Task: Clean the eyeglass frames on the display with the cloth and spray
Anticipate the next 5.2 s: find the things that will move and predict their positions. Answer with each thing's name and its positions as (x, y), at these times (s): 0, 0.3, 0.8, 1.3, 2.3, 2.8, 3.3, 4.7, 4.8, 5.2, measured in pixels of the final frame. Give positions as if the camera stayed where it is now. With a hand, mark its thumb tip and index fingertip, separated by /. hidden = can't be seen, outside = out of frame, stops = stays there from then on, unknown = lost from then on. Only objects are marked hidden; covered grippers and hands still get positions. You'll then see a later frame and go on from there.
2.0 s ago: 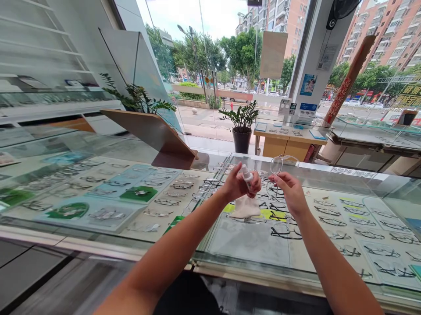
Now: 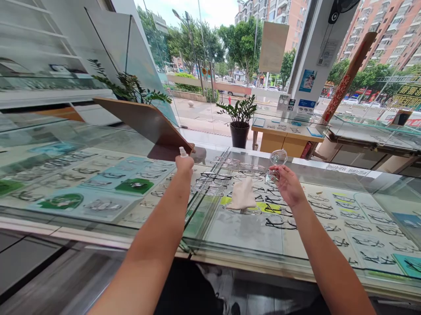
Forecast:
clear round eyeglasses: (276, 165) (278, 164) (284, 162) (283, 162) (273, 168) (274, 166) (281, 164) (273, 168) stops
beige cleaning cloth: (242, 194) (242, 194) (242, 194) (249, 193) (254, 181) (259, 186) (259, 184) (259, 187) stops
left hand: (192, 149)/(188, 152) (192, 149)/(187, 151) (215, 147)/(214, 145) (237, 210)/(237, 205) (255, 167)/(247, 165) (263, 171)/(256, 172) (260, 172)/(255, 175) (261, 175)/(259, 173) stops
right hand: (278, 167)/(277, 169) (281, 165)/(279, 167) (287, 163)/(284, 165) (287, 163)/(284, 166) (280, 170)/(276, 174) (279, 168)/(276, 172) (286, 164)/(282, 168) (277, 168)/(275, 174) stops

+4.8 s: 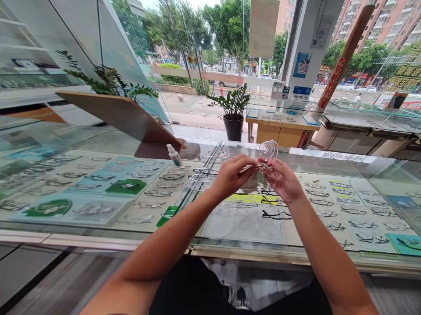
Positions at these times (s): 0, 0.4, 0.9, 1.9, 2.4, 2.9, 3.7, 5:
clear round eyeglasses: (266, 159) (269, 159) (269, 160) (271, 158) (266, 161) (275, 157) (285, 156) (290, 153)
beige cleaning cloth: (249, 180) (252, 181) (254, 182) (251, 179) (251, 184) (257, 181) (264, 177) (262, 174)
left hand: (255, 167)/(256, 167) (253, 166)/(254, 168) (255, 168)/(255, 170) (251, 163)/(251, 166) (257, 167)/(255, 169) (261, 175)/(256, 175) (256, 180)/(249, 183) (253, 166)/(243, 169)
right hand: (271, 160)/(269, 166) (274, 159)/(272, 164) (274, 160)/(272, 163) (274, 160)/(272, 164) (270, 162)/(267, 165) (280, 157)/(278, 161) (289, 152)/(289, 154) (293, 150)/(292, 154)

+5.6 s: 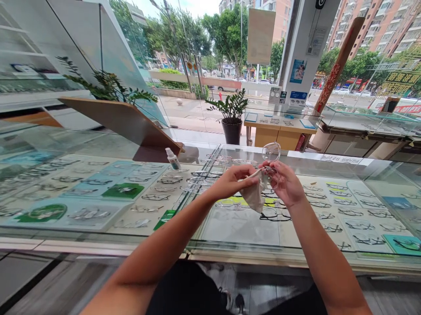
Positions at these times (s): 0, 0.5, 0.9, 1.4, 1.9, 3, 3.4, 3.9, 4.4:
beige cleaning cloth: (253, 190) (253, 183) (258, 186) (256, 187) (258, 186) (258, 182) (256, 188) (258, 185) (260, 185)
left hand: (260, 180)/(252, 183) (256, 169)/(250, 175) (258, 177)/(258, 182) (257, 176)/(257, 177) (261, 177)/(252, 170) (262, 179)/(260, 174) (263, 179)/(264, 177) (263, 183)/(263, 179) (266, 183)/(267, 175)
right hand: (273, 163)/(270, 166) (273, 161)/(272, 164) (271, 162)/(270, 164) (267, 164)/(268, 167) (267, 164)/(267, 169) (266, 166)/(266, 171) stops

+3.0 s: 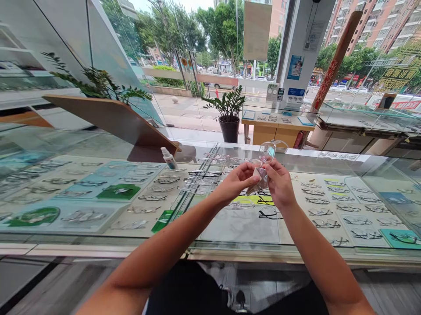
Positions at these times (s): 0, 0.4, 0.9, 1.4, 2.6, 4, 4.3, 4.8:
clear round eyeglasses: (266, 160) (265, 161) (261, 161) (261, 162) (277, 105) (269, 105) (266, 105) (273, 111)
beige cleaning cloth: (256, 180) (255, 186) (256, 183) (258, 183) (270, 143) (261, 136) (259, 137) (265, 143)
left hand: (260, 177)/(259, 172) (261, 177)/(262, 175) (261, 181)/(261, 178) (264, 182)/(265, 174) (283, 136)/(278, 140) (278, 130)/(269, 131) (270, 120)/(267, 129) (271, 120)/(264, 142)
right hand: (264, 165)/(264, 169) (264, 164)/(264, 169) (262, 165)/(262, 170) (263, 166)/(261, 169) (282, 103)/(279, 116) (272, 108)/(270, 119) (271, 111)/(267, 121) (276, 115)/(277, 119)

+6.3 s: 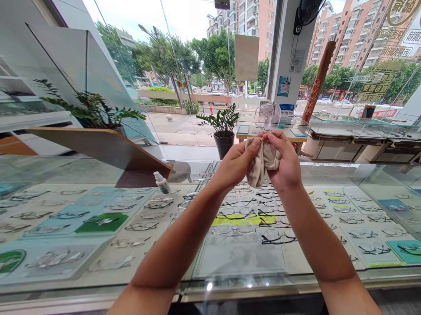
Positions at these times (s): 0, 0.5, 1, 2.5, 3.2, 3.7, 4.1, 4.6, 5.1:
clear round eyeglasses: (267, 132) (263, 137) (256, 152) (255, 153) (251, 153) (252, 153) (252, 152) (250, 153) (255, 157)
beige cleaning cloth: (261, 159) (243, 149) (244, 147) (245, 145) (240, 148) stops
left hand: (265, 138)/(264, 153) (234, 119)/(243, 140) (246, 138)/(247, 144) (254, 147)/(249, 138) (249, 132)/(248, 131) (254, 142)/(250, 141) (254, 144)/(249, 144) (252, 137)/(244, 141) (244, 135)/(243, 145)
right hand: (267, 134)/(269, 139) (267, 135)/(271, 145) (255, 143)/(256, 148) (252, 147)/(252, 150) (244, 151)/(245, 153) (247, 149)/(247, 147) (247, 151)/(252, 153) (245, 151)/(246, 152) (251, 149)/(252, 155)

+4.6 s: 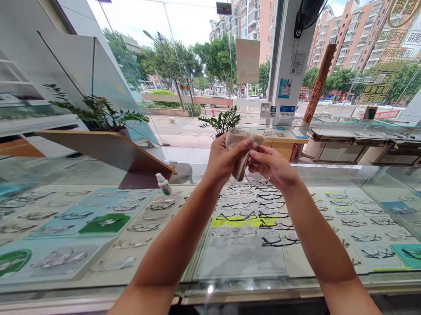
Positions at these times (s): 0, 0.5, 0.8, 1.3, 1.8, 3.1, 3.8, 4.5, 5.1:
clear round eyeglasses: (251, 154) (257, 158) (255, 155) (256, 158) (251, 158) (250, 162) (269, 152) (273, 151) (257, 132)
beige cleaning cloth: (241, 150) (243, 150) (244, 148) (244, 150) (242, 149) (243, 150) (224, 141) (225, 149) (205, 140)
left hand: (253, 138)/(246, 143) (246, 137)/(245, 147) (256, 149)/(248, 146) (243, 135)/(244, 145) (254, 132)/(247, 145) (247, 128)/(243, 150) (253, 149)/(243, 126) (262, 166)/(248, 126) (250, 148)/(219, 115)
right hand: (247, 152)/(248, 153) (253, 151)/(253, 156) (251, 151)/(252, 157) (253, 153)/(254, 159) (248, 151)/(248, 154) (246, 156)/(248, 160) (270, 145)/(273, 152) (291, 127)/(285, 135) (304, 129)/(289, 124)

